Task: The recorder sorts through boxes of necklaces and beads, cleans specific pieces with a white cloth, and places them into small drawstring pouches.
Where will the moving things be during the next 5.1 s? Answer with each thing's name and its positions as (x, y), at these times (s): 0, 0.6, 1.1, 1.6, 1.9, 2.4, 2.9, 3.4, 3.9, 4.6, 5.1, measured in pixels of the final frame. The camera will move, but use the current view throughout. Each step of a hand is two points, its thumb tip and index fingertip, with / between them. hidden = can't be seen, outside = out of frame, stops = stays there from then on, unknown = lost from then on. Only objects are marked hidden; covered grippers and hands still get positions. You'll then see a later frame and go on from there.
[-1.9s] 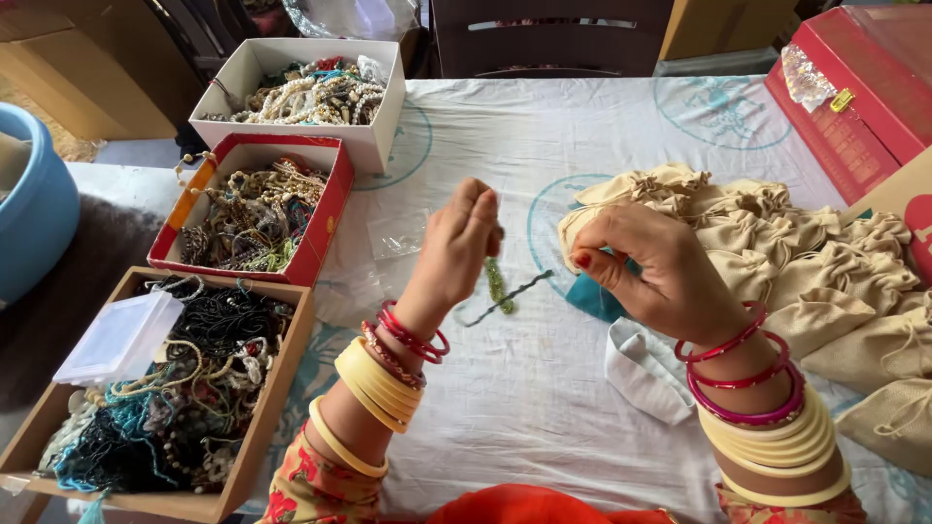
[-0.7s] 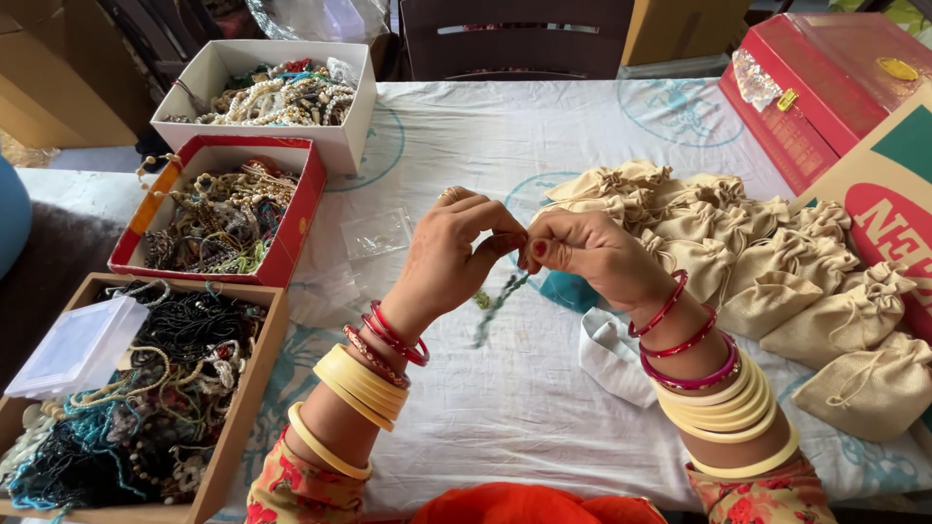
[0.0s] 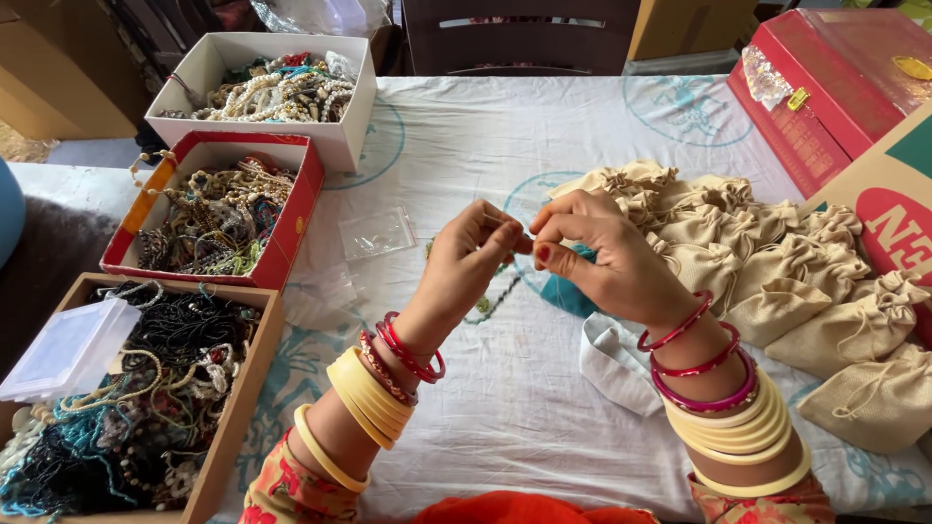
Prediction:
dark green bead strand: (502, 295) (518, 306) (519, 283) (505, 299) (495, 309) (503, 296) (507, 258) (510, 262) (502, 274) (501, 295) (502, 284)
left hand: (514, 225)/(516, 233) (525, 250)/(524, 242) (513, 268)/(512, 269) (502, 241)/(496, 240) (482, 237)/(478, 236) (496, 236)/(499, 241) (504, 242)/(513, 247) (505, 243)/(503, 249) (499, 235)/(498, 240) (506, 259)/(494, 237) (486, 250)/(489, 253)
right hand: (536, 255)/(540, 259) (536, 214)/(527, 236) (537, 223)/(539, 232) (497, 276)/(516, 214) (512, 278)/(510, 238) (504, 262)/(518, 238) (536, 236)/(525, 228) (523, 246)/(525, 241) (527, 258)/(526, 263) (530, 265)/(529, 259) (528, 245)/(531, 241)

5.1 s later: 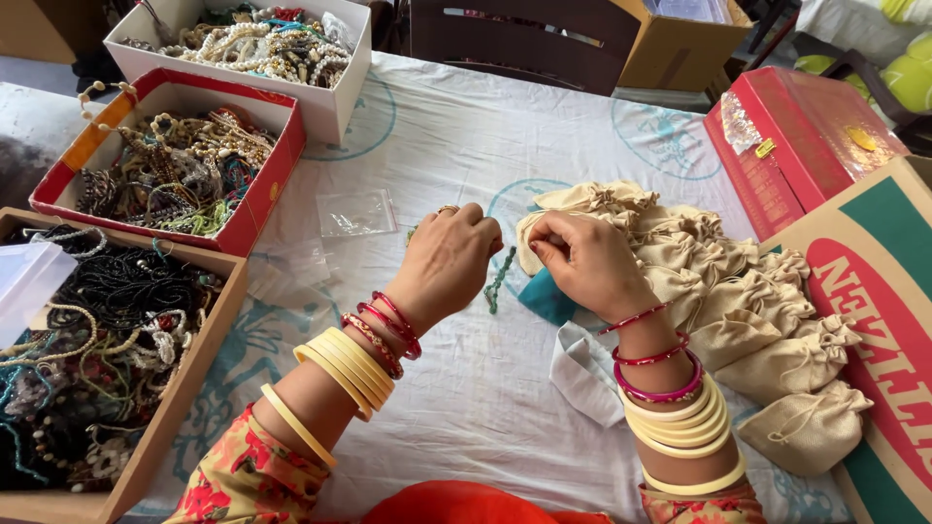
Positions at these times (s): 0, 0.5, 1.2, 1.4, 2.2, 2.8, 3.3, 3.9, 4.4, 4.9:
dark green bead strand: (501, 278) (492, 285) (511, 289) (493, 290) (489, 291) (486, 292) (493, 272) (498, 270) (505, 259) (477, 248)
left hand: (489, 242)/(490, 245) (509, 234)/(510, 252) (520, 245)/(526, 261) (511, 236)/(506, 255) (481, 224)/(488, 219) (515, 231)/(513, 216) (501, 211)/(501, 224) (513, 227)/(507, 236) (513, 236)/(509, 242) (491, 213)/(490, 218)
right hand: (534, 242)/(537, 239) (525, 245)/(529, 241) (529, 232)/(531, 232) (524, 223)/(516, 225) (513, 231)/(511, 227) (523, 222)/(519, 221) (518, 224)/(524, 216) (538, 237)/(534, 221) (537, 231)/(546, 231) (539, 239)/(546, 230)

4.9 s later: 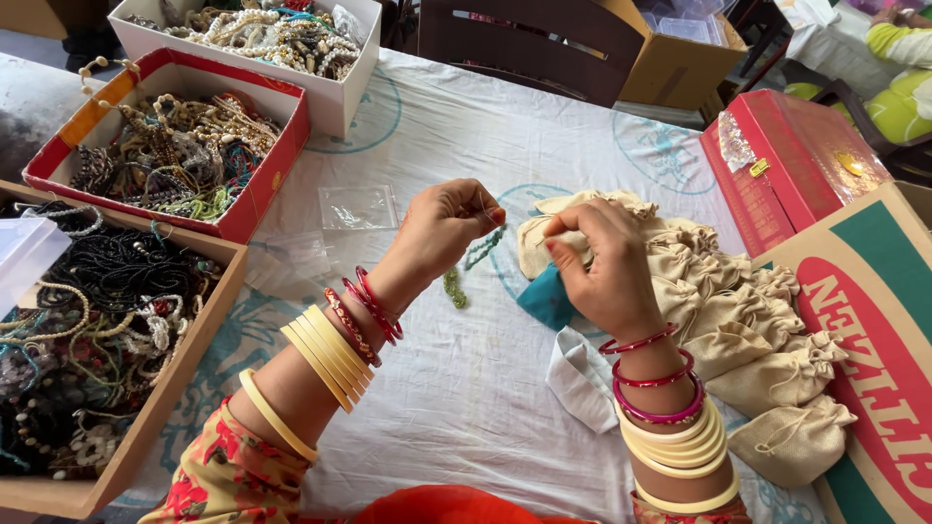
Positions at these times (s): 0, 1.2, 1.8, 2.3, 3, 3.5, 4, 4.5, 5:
dark green bead strand: (485, 247) (528, 236) (492, 285) (503, 267) (520, 241) (524, 233) (528, 224) (526, 234) (515, 230)
left hand: (500, 213)/(498, 218) (522, 243)/(526, 244) (528, 245)/(530, 250) (523, 241)/(523, 245) (518, 236)/(515, 213) (521, 228)/(528, 246) (522, 234)/(526, 232) (515, 239)/(517, 231) (511, 235)/(504, 235)
right hand: (550, 241)/(557, 233) (547, 227)/(533, 217) (541, 243)/(535, 234) (524, 255)/(520, 223) (545, 225)/(548, 238) (526, 244)/(537, 241) (522, 250)/(531, 247) (523, 251)/(532, 245) (517, 262)/(516, 256)

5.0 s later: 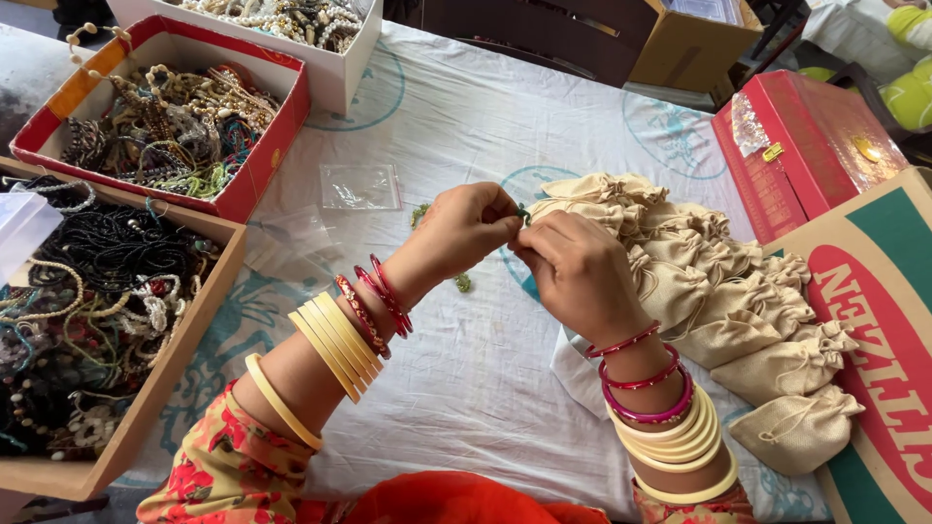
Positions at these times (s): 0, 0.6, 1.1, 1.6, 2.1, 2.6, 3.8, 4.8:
dark green bead strand: (523, 215) (529, 238) (525, 285) (542, 226) (522, 263) (531, 245) (525, 279) (522, 286)
left hand: (518, 221)/(510, 221) (527, 221)/(513, 221) (536, 236)/(535, 233) (530, 207)/(529, 205) (539, 215)/(540, 223) (535, 212)/(540, 215) (553, 234)/(549, 228) (552, 246)/(559, 244)
right hand: (525, 248)/(524, 242) (543, 217)/(544, 215) (564, 221)/(552, 226) (574, 204)/(580, 193) (561, 213)/(560, 207) (561, 215)/(564, 211) (573, 229)/(578, 218) (588, 223)/(589, 214)

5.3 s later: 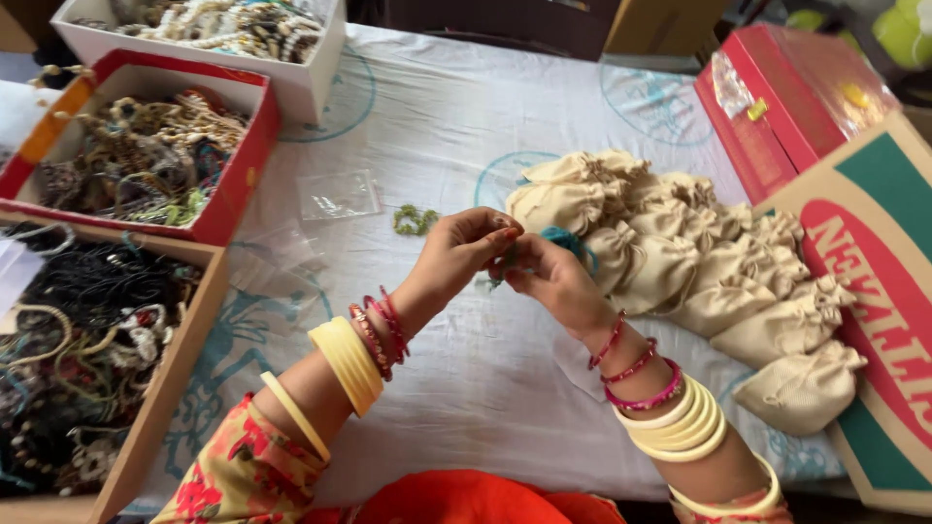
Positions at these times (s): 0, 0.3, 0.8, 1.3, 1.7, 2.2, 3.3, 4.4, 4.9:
dark green bead strand: (499, 271) (488, 285) (505, 326) (506, 320) (476, 302) (481, 296) hidden (460, 320) (458, 330)
white cleaning cloth: (578, 358) (578, 358) (578, 358) (557, 361) (506, 320) (528, 271) (467, 340) (492, 298) (482, 322)
left hand: (508, 231)/(514, 232) (480, 267)/(487, 267) (465, 282)/(461, 281) (492, 342)/(493, 333) (465, 291)/(460, 275) (490, 344)/(495, 339) (433, 355)/(440, 353) (429, 355)/(435, 351) (435, 354)/(443, 351)
right hand: (507, 272)/(498, 254) (524, 278)/(525, 272) (546, 286)/(552, 255) (544, 352)/(535, 334) (523, 353)/(500, 289) (548, 272)/(520, 249) (477, 334)/(455, 316) (497, 300)/(487, 275) (484, 316)/(477, 298)

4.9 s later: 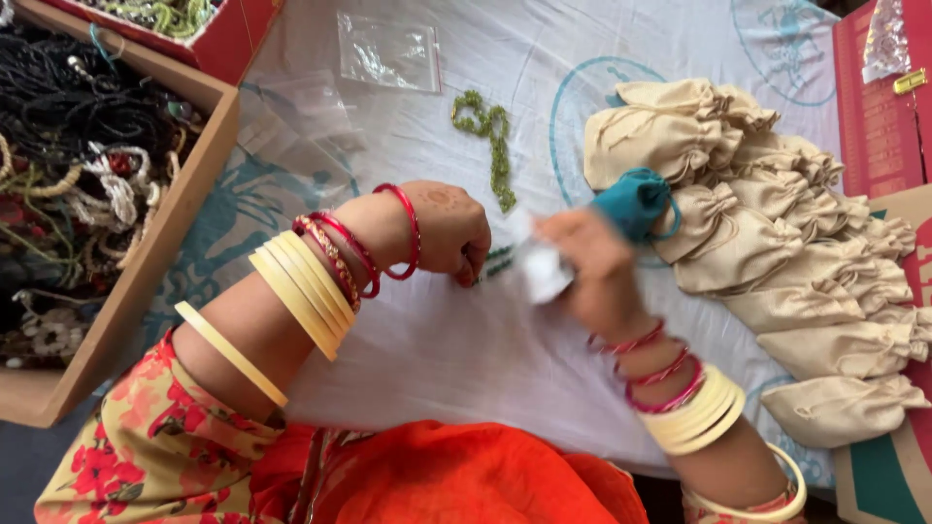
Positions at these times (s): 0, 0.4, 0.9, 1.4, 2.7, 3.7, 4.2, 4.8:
dark green bead strand: (498, 261) (501, 257) (501, 259) (513, 254) (511, 241) (544, 221) (535, 225) (510, 245)
white cleaning cloth: (542, 269) (549, 251) (534, 250) (537, 233) (557, 237) (511, 247) (532, 265) (565, 213)
left hand: (461, 278)/(469, 275) (458, 279)/(459, 279) (473, 289)/(462, 275) (478, 271)/(492, 266) (491, 274)/(490, 240) (454, 296)/(464, 283) (453, 296)/(449, 287) (446, 299)/(437, 291)
right hand: (537, 254)/(538, 232) (544, 249)/(548, 213) (528, 262)/(509, 233) (554, 259)/(515, 230) (544, 246)/(553, 215) (516, 269)/(495, 249) (528, 270)/(520, 241) (562, 223)/(563, 201)

